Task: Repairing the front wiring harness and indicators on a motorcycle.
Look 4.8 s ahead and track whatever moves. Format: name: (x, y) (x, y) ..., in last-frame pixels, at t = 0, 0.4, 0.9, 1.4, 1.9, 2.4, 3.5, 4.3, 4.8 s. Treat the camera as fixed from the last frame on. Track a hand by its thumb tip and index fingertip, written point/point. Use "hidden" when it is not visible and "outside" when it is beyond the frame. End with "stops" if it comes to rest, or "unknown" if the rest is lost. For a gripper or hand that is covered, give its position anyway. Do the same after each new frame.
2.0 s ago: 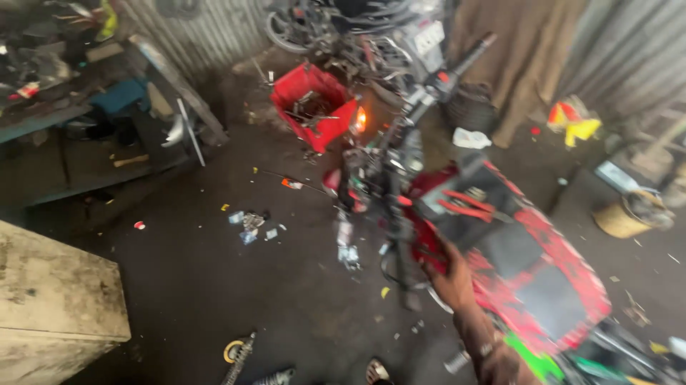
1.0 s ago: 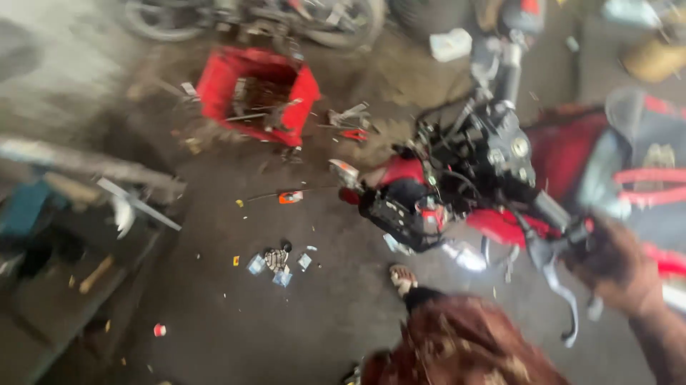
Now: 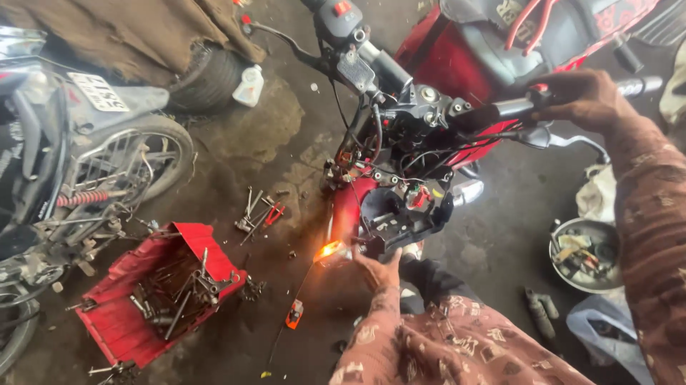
black headlight bracket with two indicators: (399, 227) (392, 230) (386, 243) (389, 232) (391, 224) (394, 222) (407, 217) (397, 218) hidden
left hand: (398, 248)/(355, 246) (382, 243)/(347, 229) (347, 247)/(324, 211) (352, 236)/(331, 194) (359, 230)/(334, 190) (360, 228)/(327, 182) (393, 248)/(396, 232) (381, 262)/(390, 242) unknown
right hand: (538, 117)/(533, 87) (538, 127)/(534, 92) (560, 135)/(560, 102) (564, 131)/(565, 98) (556, 136)/(557, 102) (553, 135)/(554, 97) (555, 135)/(554, 102) (548, 137)/(559, 98) (531, 136)/(545, 104)

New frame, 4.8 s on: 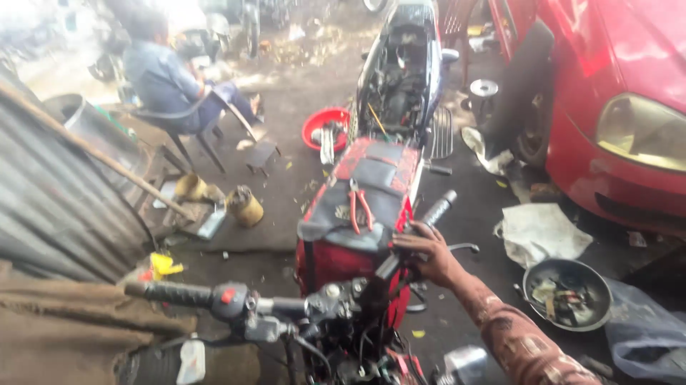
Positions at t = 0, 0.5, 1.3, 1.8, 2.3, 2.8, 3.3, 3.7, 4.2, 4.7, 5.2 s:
front wiring harness wires: hidden hidden (375, 379) (372, 381) (370, 383) (378, 378) (358, 382) outside outside outside outside
right hand: (406, 263)/(394, 242) (412, 269)/(416, 227) (384, 384)/(386, 370) (376, 383)/(377, 378) (376, 384)/(378, 383) (381, 379)/(381, 364) outside/(367, 383) (359, 382)/(358, 377) outside outside outside

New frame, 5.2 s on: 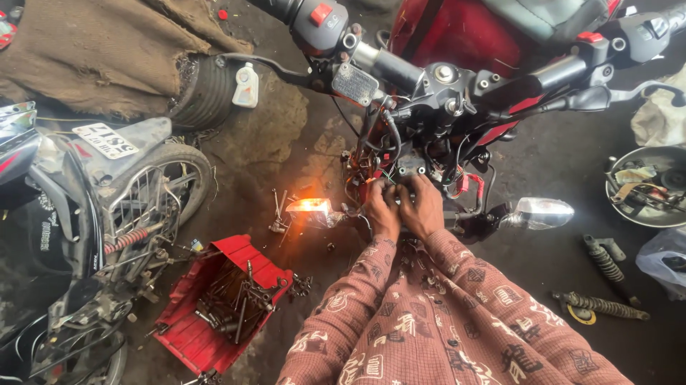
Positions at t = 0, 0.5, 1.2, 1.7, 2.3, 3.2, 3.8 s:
front wiring harness wires: (391, 185) (391, 185) (391, 185) (392, 183) (397, 179) (434, 176) (421, 186)
left hand: (390, 187)/(389, 185) (388, 186)/(388, 186) (389, 186)/(387, 184) (386, 184)/(389, 184) (391, 183)/(392, 181) (429, 206)/(435, 195) (406, 183)/(406, 178)
right hand: (400, 187)/(402, 184) (401, 185)/(404, 184) (399, 185)/(401, 181) (404, 181)/(406, 181) (417, 178)/(417, 175) (469, 159)/(461, 161) (458, 190)/(451, 188)

